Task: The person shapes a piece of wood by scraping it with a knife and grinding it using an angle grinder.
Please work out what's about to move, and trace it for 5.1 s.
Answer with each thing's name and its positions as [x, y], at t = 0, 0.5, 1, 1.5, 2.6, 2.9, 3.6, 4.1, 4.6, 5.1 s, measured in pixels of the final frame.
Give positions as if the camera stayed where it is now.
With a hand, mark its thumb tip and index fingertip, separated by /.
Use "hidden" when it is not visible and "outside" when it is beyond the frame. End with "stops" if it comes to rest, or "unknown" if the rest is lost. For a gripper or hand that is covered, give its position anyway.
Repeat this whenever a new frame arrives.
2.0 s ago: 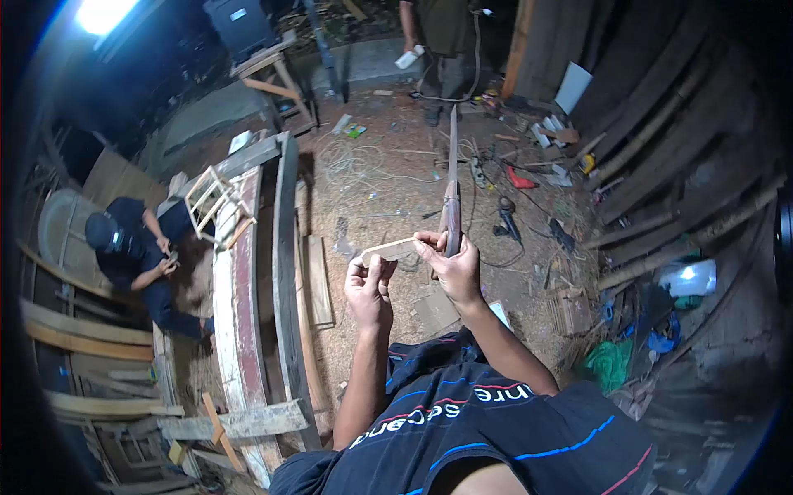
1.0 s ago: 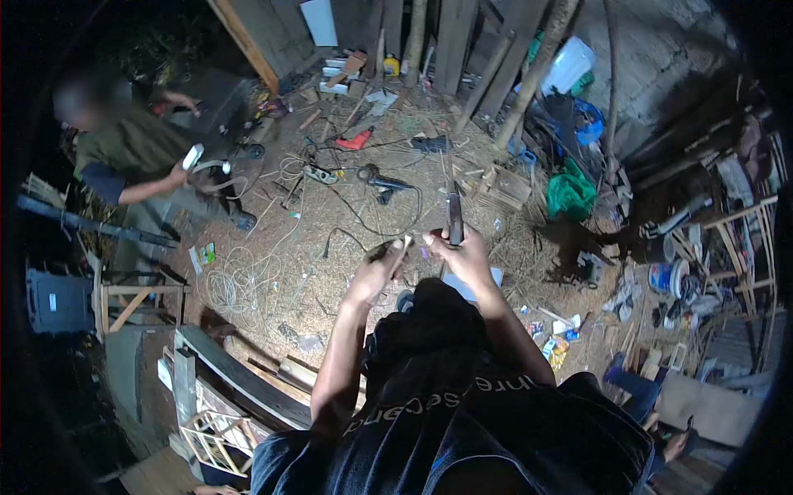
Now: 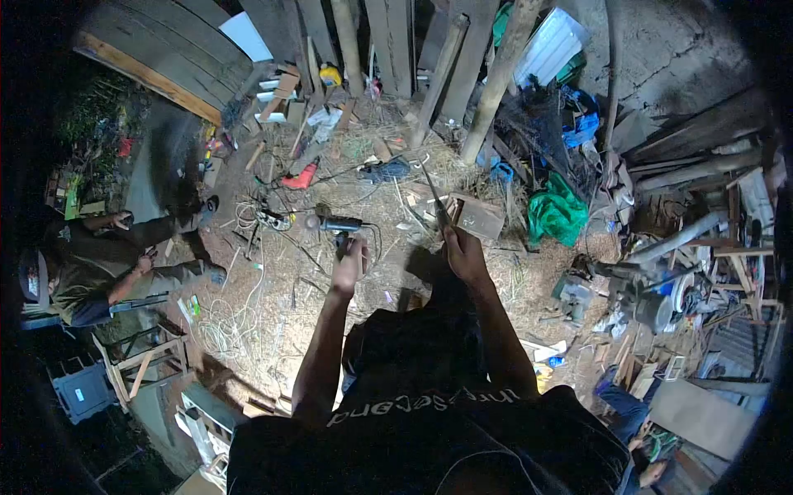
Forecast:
small carved pale wood piece: [361, 256] [381, 219] [374, 241] hidden [390, 202] [388, 198] [413, 196] [421, 207] [433, 210] [446, 214]
long rusty blade with wooden handle: [437, 204] [433, 153] [411, 163] [424, 179] stops
black-handled knife: hidden hidden hidden [417, 210] [410, 210] [415, 216] [440, 189] [435, 223] [443, 222] [455, 225]
left hand: [358, 241]/[365, 250] [381, 207]/[390, 218] [372, 231]/[380, 241] [392, 203]/[394, 204] [388, 198]/[389, 197] [388, 198]/[390, 194] [411, 196]/[418, 196] [426, 215]/[428, 208] [438, 219]/[435, 224] [449, 220]/[449, 222]
right hand: [449, 229]/[445, 242] [445, 190]/[444, 196] [415, 206]/[417, 202] [419, 206]/[424, 203] [416, 222]/[418, 218] [418, 222]/[421, 217] [442, 195]/[445, 190] [437, 228]/[443, 223] [449, 228]/[453, 226] [459, 231]/[465, 228]

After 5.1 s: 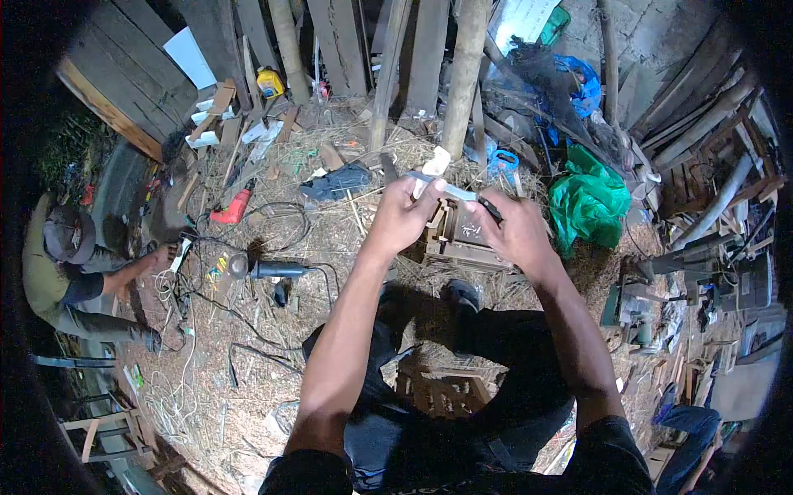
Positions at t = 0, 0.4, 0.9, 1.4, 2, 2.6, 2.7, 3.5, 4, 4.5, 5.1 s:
small carved pale wood piece: [431, 171] [442, 168] [433, 171] [449, 182] [437, 186] [450, 200] [450, 203] [439, 192] [449, 200] [447, 200] [453, 206]
black-handled knife: [458, 193] [470, 186] [459, 187] [456, 196] [453, 188] [462, 189] [462, 192] [439, 205] [464, 188] [463, 189] [460, 193]
left hand: [441, 183]/[443, 193] [444, 172]/[450, 189] [432, 176]/[438, 172] [462, 199]/[457, 187] [454, 198]/[437, 174] [472, 225]/[460, 178] [472, 229]/[457, 184] [467, 216]/[440, 172] [465, 226]/[448, 181] [459, 229]/[450, 184] [466, 229]/[458, 187]
right hand: [471, 208]/[481, 203] [478, 204]/[489, 203] [477, 205]/[484, 206] [482, 206]/[488, 204] [476, 203]/[485, 196] [483, 199]/[490, 195] [484, 201]/[492, 197] [466, 219]/[467, 207] [487, 200]/[492, 195] [485, 196]/[493, 190] [480, 203]/[479, 196]

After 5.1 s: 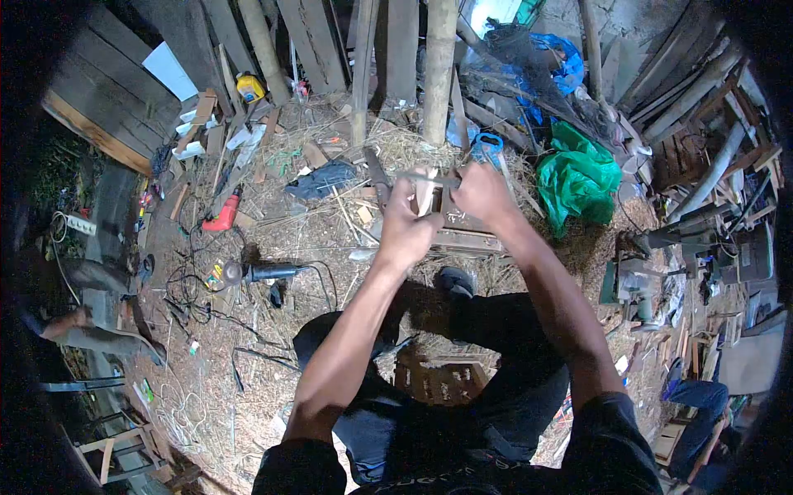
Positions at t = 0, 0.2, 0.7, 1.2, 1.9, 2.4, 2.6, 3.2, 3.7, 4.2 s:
small carved pale wood piece: [425, 193] [418, 184] [419, 188] [423, 190] [398, 174] [411, 174] [418, 178] [407, 180] [411, 187] [405, 191]
black-handled knife: [434, 179] [426, 182] [436, 177] [435, 178] [455, 151] [415, 184] [418, 187] [409, 197] [423, 186] [420, 183]
left hand: [440, 215]/[429, 173] [436, 208]/[420, 164] [438, 213]/[419, 168] [442, 214]/[422, 171] [393, 167]/[397, 147] [398, 169]/[406, 151] [409, 174]/[415, 158] [395, 172]/[403, 156] [394, 175]/[410, 166] [388, 178]/[401, 166]
right hand: [456, 187]/[455, 181] [456, 196]/[460, 188] [462, 190]/[466, 184] [464, 189]/[472, 184] [456, 167]/[470, 173] [436, 194]/[444, 193] [442, 187]/[448, 185] [431, 201]/[437, 198] [438, 198]/[442, 194] [437, 192]/[439, 189]

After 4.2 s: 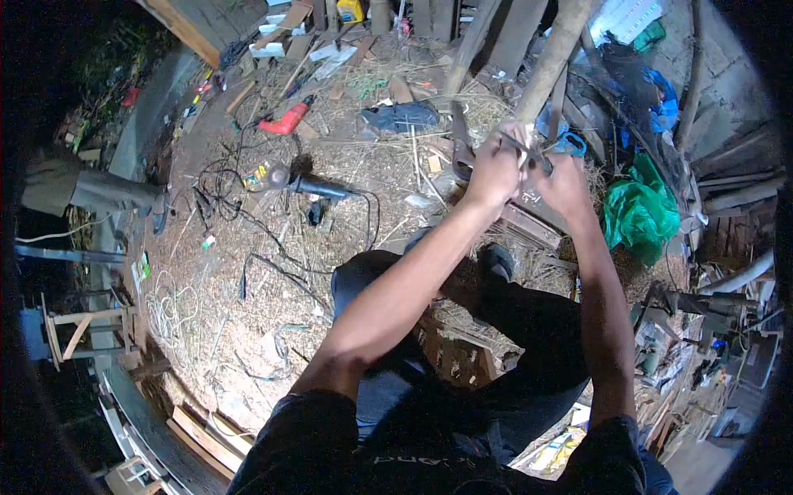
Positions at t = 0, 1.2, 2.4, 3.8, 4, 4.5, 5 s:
small carved pale wood piece: [524, 148] [535, 146] [537, 155] [550, 133] [554, 135] [537, 142] [482, 93]
black-handled knife: [527, 150] [522, 154] [537, 147] [527, 142] [529, 142] [550, 143] [550, 103]
left hand: [514, 129]/[527, 124] [528, 127]/[537, 124] [527, 137]/[540, 130] [567, 156]/[561, 136] [567, 159]/[561, 150] [560, 150]/[554, 141] [482, 82]/[482, 85]
right hand: [541, 165]/[542, 163] [547, 165]/[552, 165] [553, 157]/[559, 166] [555, 171]/[564, 172] [558, 166]/[566, 168] [563, 163]/[571, 168] [534, 108]/[533, 116]

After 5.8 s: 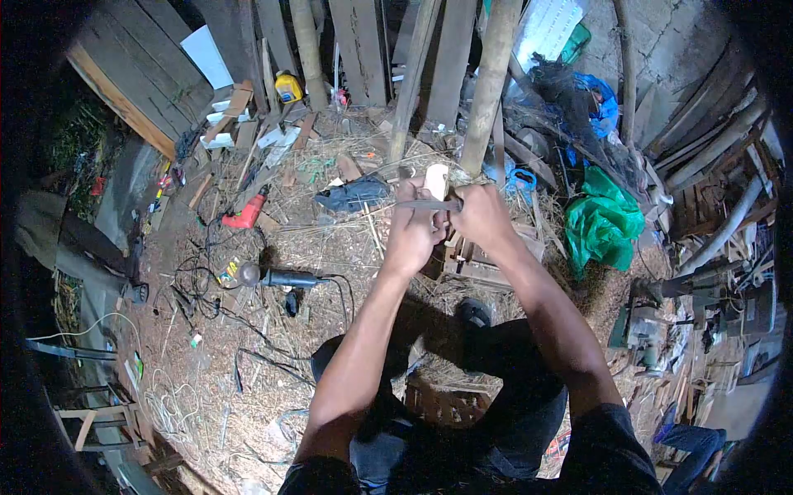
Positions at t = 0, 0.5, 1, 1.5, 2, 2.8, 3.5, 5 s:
small carved pale wood piece: [435, 188] [462, 214] [479, 235] [487, 214] [698, 230] hidden [505, 211] [484, 220]
black-handled knife: [431, 205] [450, 221] [471, 211] [556, 211] [707, 272] hidden [547, 213] [496, 228]
left hand: [427, 191]/[435, 186] [456, 219]/[459, 198] [474, 240]/[479, 223] [484, 202]/[489, 207] [707, 224]/[705, 215] unknown
right hand: [449, 203]/[456, 204] [473, 225]/[475, 220] [491, 220]/[492, 218] [550, 208]/[548, 214] [687, 264]/[690, 254] unknown

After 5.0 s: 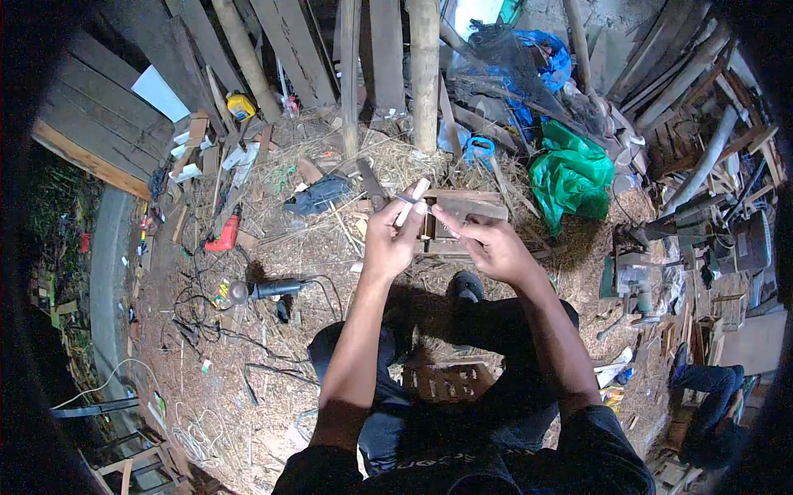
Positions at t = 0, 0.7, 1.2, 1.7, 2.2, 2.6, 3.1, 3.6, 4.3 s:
small carved pale wood piece: [411, 203] [414, 197] [420, 217] [402, 207] [405, 216] [403, 223] [412, 230] [420, 230] [428, 234]
black-handled knife: [426, 208] [477, 200] [440, 224] [478, 208] [452, 217] [468, 215] [466, 216] [472, 218] [474, 216]
left hand: [421, 204]/[424, 198] [411, 203]/[417, 193] [434, 223]/[431, 205] [405, 214]/[405, 200] [396, 215]/[395, 207] [393, 222]/[393, 213] [401, 225]/[401, 222] [410, 228]/[410, 219] [426, 236]/[415, 229]
right hand: [469, 240]/[439, 212] [480, 210]/[469, 193] [465, 235]/[472, 236] [478, 218]/[478, 239] [466, 233]/[463, 247] [457, 238]/[453, 242] [454, 245]/[449, 248] [456, 248]/[454, 249] [456, 243]/[452, 237]

